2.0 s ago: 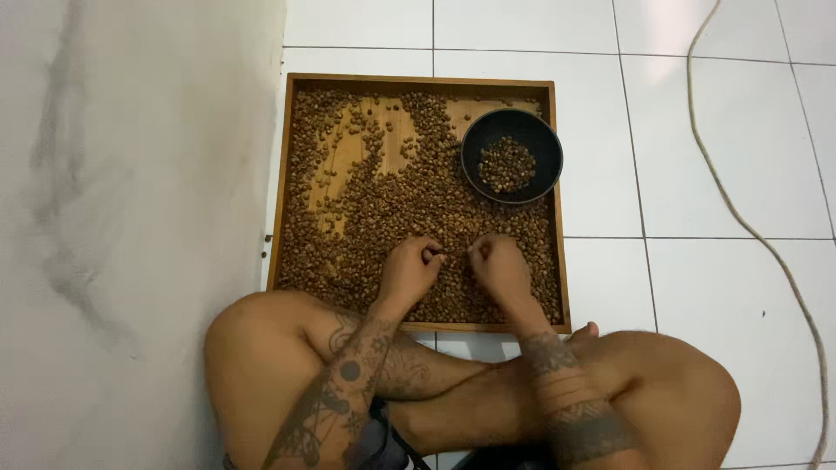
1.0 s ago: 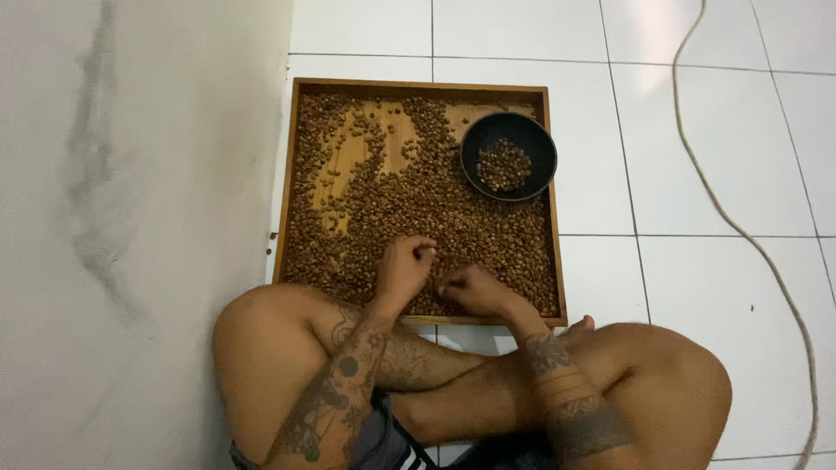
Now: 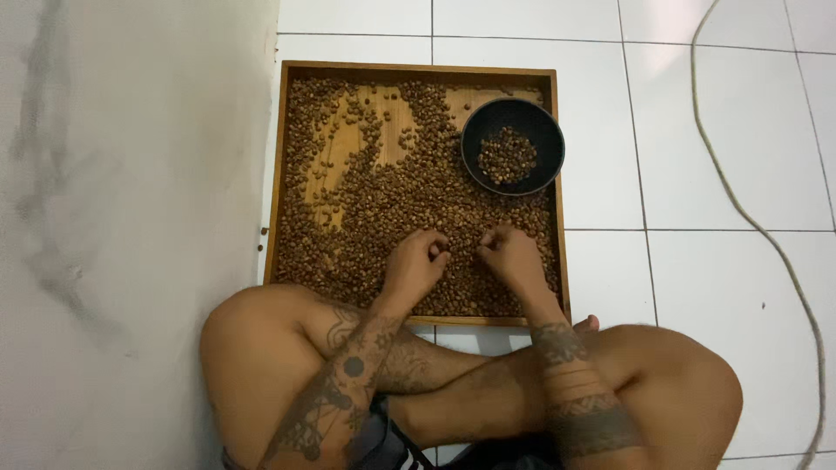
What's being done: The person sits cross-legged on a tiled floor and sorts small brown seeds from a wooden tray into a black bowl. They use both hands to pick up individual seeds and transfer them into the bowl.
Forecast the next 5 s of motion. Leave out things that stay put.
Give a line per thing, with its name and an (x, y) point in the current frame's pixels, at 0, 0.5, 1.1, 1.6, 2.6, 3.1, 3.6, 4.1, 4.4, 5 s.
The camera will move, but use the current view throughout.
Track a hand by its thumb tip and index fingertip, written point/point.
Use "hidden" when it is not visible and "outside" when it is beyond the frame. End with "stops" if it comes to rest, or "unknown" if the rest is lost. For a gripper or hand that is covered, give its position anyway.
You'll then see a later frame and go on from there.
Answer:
left hand: (444, 256)/(445, 244) (444, 256)/(445, 246) (445, 256)/(445, 246) (434, 256)/(436, 243) (455, 244)/(443, 225) (414, 238)/(417, 216) (438, 256)/(443, 255) (416, 222)/(419, 221) (438, 257)/(433, 245) (399, 220)/(408, 226)
right hand: (483, 252)/(484, 245) (485, 245)/(483, 237) (477, 244)/(477, 241) (476, 249)/(471, 244) (473, 248)/(472, 237) (457, 252)/(457, 239) (479, 234)/(477, 223) (466, 243)/(468, 237) (479, 225)/(476, 236) (455, 245)/(451, 250)

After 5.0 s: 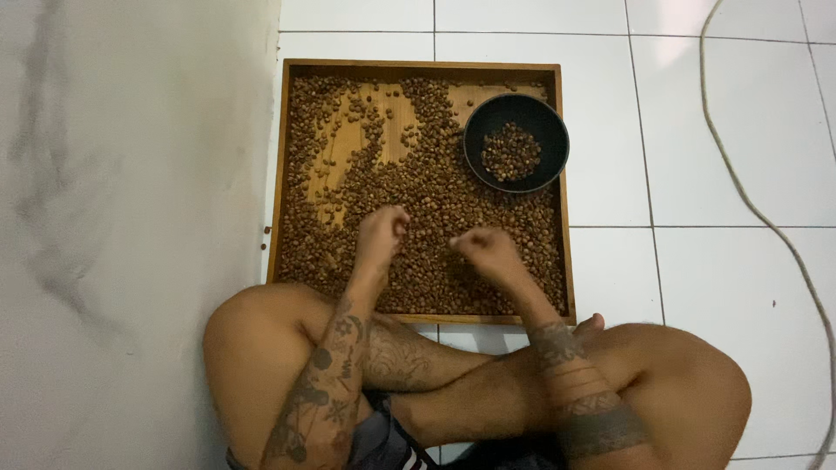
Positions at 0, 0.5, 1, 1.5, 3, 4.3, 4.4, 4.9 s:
left hand: (400, 217)/(409, 223) (416, 256)/(418, 247) (415, 234)/(419, 234) (404, 253)/(415, 247) (421, 210)/(431, 223) (479, 147)/(464, 165) (458, 210)/(462, 221) (433, 299)/(406, 231)
right hand: (456, 241)/(453, 246) (455, 246)/(453, 245) (459, 237)/(454, 236) (460, 239)/(457, 240) (470, 232)/(463, 230) (548, 211)/(537, 207) (546, 209)/(546, 212) (514, 212)/(508, 192)

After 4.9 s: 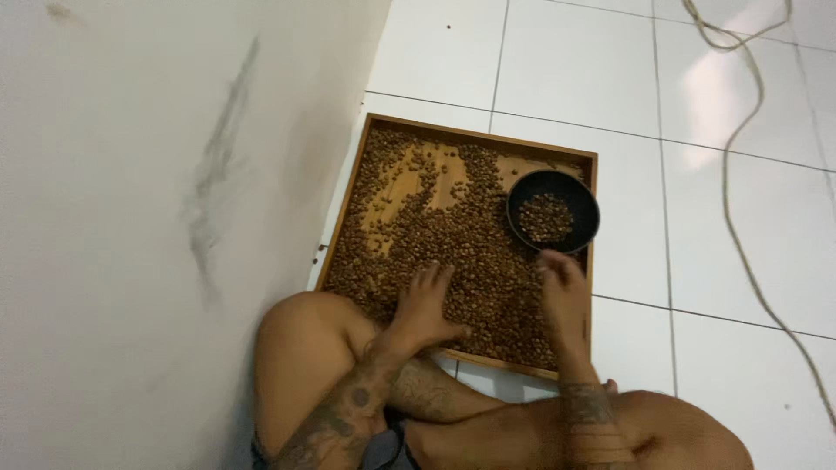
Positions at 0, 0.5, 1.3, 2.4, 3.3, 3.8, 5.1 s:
left hand: (467, 330)/(451, 268) (456, 304)/(452, 268) (447, 291)/(453, 271) (454, 277)/(453, 271) (471, 286)/(473, 274) (477, 282)/(477, 281) (470, 293)/(456, 271)
right hand: (549, 267)/(545, 250) (511, 292)/(501, 274) (528, 281)/(523, 274) (500, 286)/(499, 283) (494, 289)/(493, 288) (499, 291)/(497, 293) (529, 291)/(530, 284)

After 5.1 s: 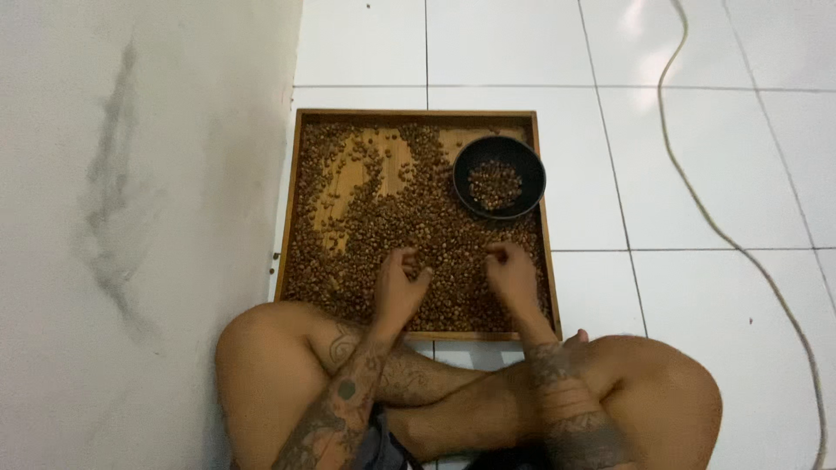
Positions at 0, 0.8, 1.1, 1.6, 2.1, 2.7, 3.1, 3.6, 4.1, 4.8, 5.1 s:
left hand: (427, 270)/(411, 251) (426, 229)/(422, 241) (430, 245)/(436, 245) (416, 253)/(421, 243) (427, 253)/(434, 246) (426, 289)/(424, 286) (418, 268)/(416, 263) (412, 253)/(420, 246) (422, 271)/(426, 266) (398, 273)/(400, 268) (397, 276)/(400, 280)
right hand: (488, 256)/(489, 249) (455, 218)/(459, 230) (448, 225)/(460, 239) (469, 248)/(473, 243) (469, 242)/(468, 243) (462, 279)/(457, 279) (459, 281)/(454, 274) (466, 263)/(466, 256) (458, 266)/(455, 260) stops

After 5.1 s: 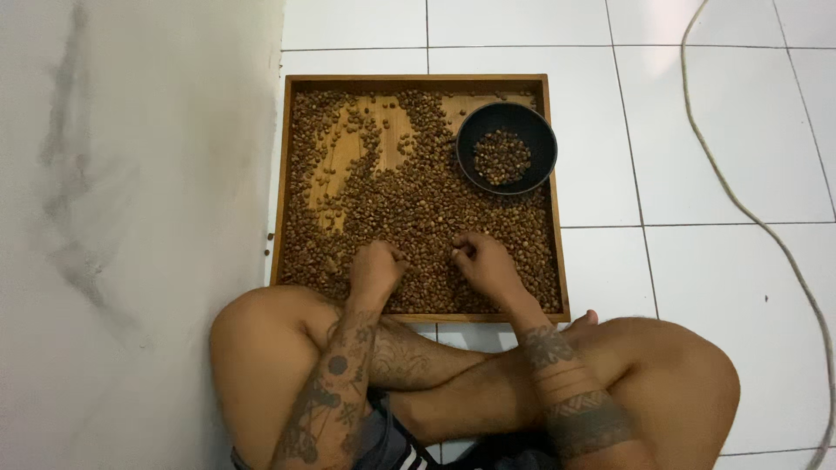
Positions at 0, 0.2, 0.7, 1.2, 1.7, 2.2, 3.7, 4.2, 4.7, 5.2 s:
left hand: (397, 259)/(400, 263) (402, 254)/(404, 261) (420, 255)/(426, 252) (407, 240)/(414, 244) (484, 118)/(475, 130) (441, 285)/(420, 242) (444, 227)/(420, 214) (427, 197)/(430, 208) (426, 224)/(432, 216) (452, 216)/(448, 214)
right hand: (459, 252)/(457, 243) (459, 253)/(457, 244) (457, 252)/(456, 245) (456, 254)/(454, 247) (466, 261)/(460, 253) (453, 264)/(477, 233) (461, 227)/(469, 219) (474, 198)/(449, 208) (475, 225)/(474, 220) (460, 246)/(460, 239)

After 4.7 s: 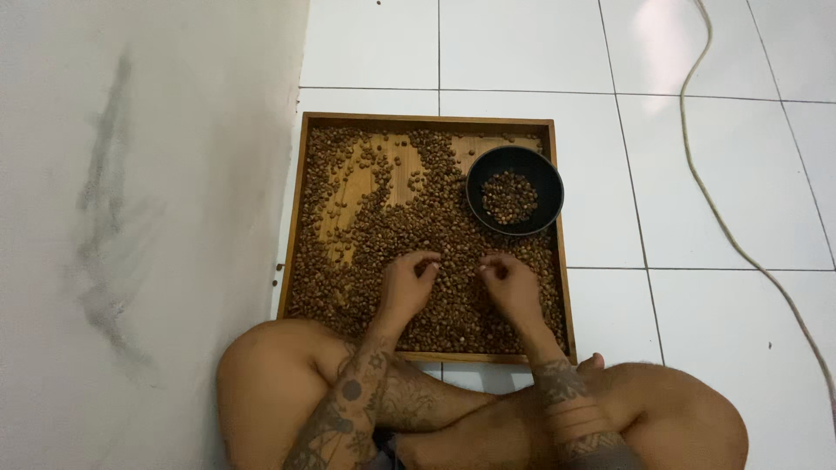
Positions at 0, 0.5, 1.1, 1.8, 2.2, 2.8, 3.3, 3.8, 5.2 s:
left hand: (436, 263)/(441, 256) (461, 257)/(457, 253) (434, 252)/(434, 249) (449, 262)/(451, 259) (460, 266)/(458, 256) (462, 340)/(454, 307) (423, 322)/(421, 308) (433, 289)/(428, 276) (450, 290)/(440, 306)
right hand: (483, 266)/(482, 260) (468, 286)/(468, 278) (477, 277)/(474, 273) (476, 276)/(478, 272) (506, 266)/(512, 247) (490, 274)/(481, 258) (482, 285)/(478, 274) (503, 273)/(496, 266) (480, 269)/(478, 266)

